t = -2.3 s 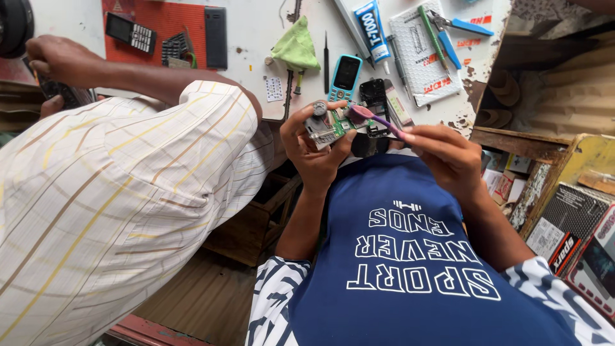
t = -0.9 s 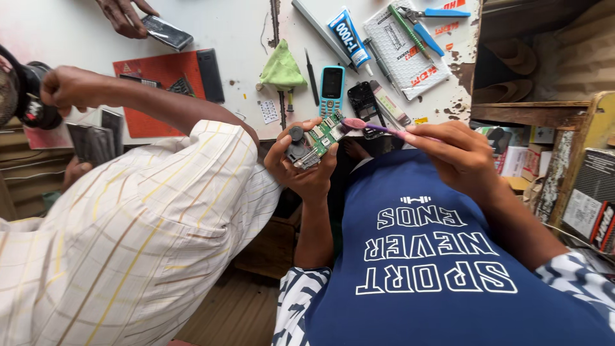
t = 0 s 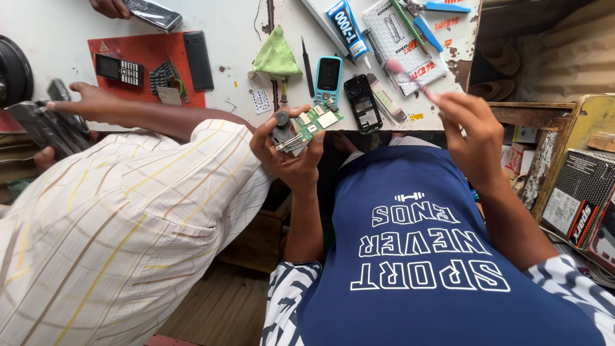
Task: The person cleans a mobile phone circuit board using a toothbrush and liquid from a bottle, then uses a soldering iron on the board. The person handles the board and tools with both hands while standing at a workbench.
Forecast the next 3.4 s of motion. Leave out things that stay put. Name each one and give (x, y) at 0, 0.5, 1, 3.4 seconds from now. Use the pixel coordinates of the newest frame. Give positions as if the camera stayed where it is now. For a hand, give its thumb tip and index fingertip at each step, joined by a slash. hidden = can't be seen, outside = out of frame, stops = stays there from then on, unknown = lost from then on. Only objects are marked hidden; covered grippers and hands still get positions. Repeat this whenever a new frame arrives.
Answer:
green phone circuit board: (307, 127) (334, 132) (347, 134) (374, 141)
pink and purple toothbrush: (424, 89) (370, 34) stops
left hand: (322, 133)/(273, 123) (346, 140)/(310, 113) (359, 145)/(332, 111) (372, 150)/(370, 118)
right hand: (440, 117)/(432, 100) (404, 107)/(397, 92) (412, 124)/(408, 112) outside

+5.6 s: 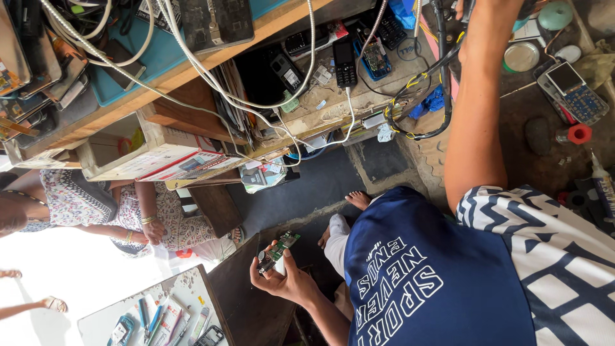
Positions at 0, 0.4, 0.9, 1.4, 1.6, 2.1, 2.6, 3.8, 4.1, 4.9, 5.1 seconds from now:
green phone circuit board: (278, 252) (277, 253) (259, 256) (260, 307) (261, 319) (262, 337) (267, 319) (251, 299) (253, 297) (254, 291) (252, 291)
black-handled hot air soldering tool: hidden (499, 15) (328, 140) (309, 181) (333, 163) (325, 185) (302, 184) (269, 260) (268, 265) (269, 269) (270, 263)
left hand: (286, 251)/(257, 258) (284, 251)/(255, 259) (270, 254)/(237, 267) (271, 297)/(240, 318) (273, 310)/(241, 330) (281, 326)/outside (281, 307)/(245, 334) (266, 292)/(239, 315) (269, 289)/(237, 312) stops

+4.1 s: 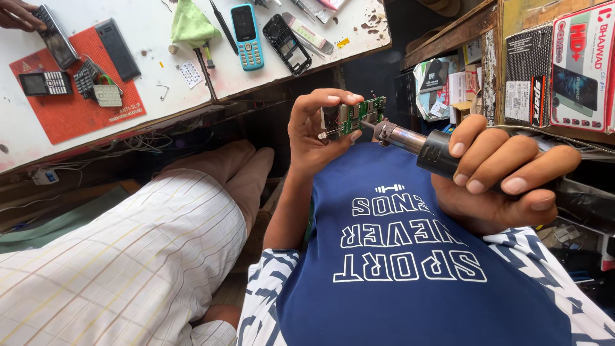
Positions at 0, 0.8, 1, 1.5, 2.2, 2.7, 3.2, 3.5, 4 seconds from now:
right hand: (557, 197)/(516, 184) (559, 202)/(514, 191) (572, 205)/(522, 190) (569, 204)/(518, 188) (566, 199)/(515, 186) (560, 198)/(512, 188) (574, 200)/(523, 183) (579, 195)/(529, 177) (577, 199)/(528, 180)

